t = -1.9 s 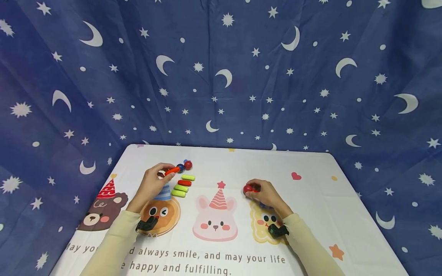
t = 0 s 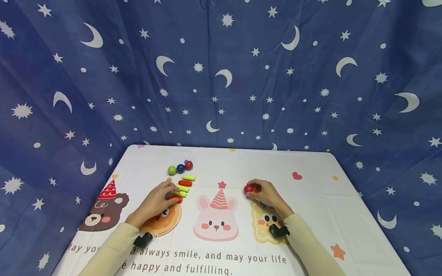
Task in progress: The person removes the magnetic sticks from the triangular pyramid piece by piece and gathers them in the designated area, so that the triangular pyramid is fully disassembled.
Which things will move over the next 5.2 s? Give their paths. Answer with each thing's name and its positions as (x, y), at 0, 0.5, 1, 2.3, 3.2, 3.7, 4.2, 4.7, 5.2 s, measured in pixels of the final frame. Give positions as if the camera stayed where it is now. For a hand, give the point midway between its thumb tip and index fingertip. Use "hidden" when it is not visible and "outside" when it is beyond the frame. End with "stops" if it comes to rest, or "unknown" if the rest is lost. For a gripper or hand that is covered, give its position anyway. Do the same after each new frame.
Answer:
red magnetic ball: (248, 189) (247, 190) (248, 190) (246, 189) (244, 188) (242, 186) (225, 175) (205, 162) (197, 156)
left hand: (179, 196) (203, 188) (222, 188) (246, 189) (247, 189) (243, 188) (226, 175) (207, 162) (198, 157)

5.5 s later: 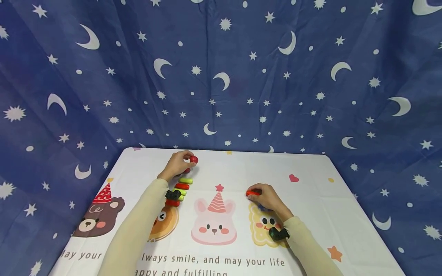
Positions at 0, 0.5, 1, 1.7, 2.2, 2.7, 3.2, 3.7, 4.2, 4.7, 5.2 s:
red magnetic stick: (252, 193) (253, 193) (252, 193) (252, 192) (251, 192) (251, 195) (249, 195) (246, 196) (243, 197) (235, 195) (220, 191)
left hand: (194, 160) (194, 162) (194, 165) (197, 161) (210, 179) (222, 187) (234, 194) (239, 196) (239, 197) (230, 195) (216, 193)

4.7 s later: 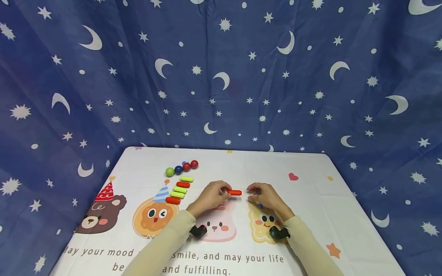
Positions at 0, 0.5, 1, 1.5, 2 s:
red magnetic stick: (235, 192) (220, 189) (198, 192) (180, 197) (171, 202)
left hand: (230, 193) (216, 191) (194, 194) (176, 198) (167, 204)

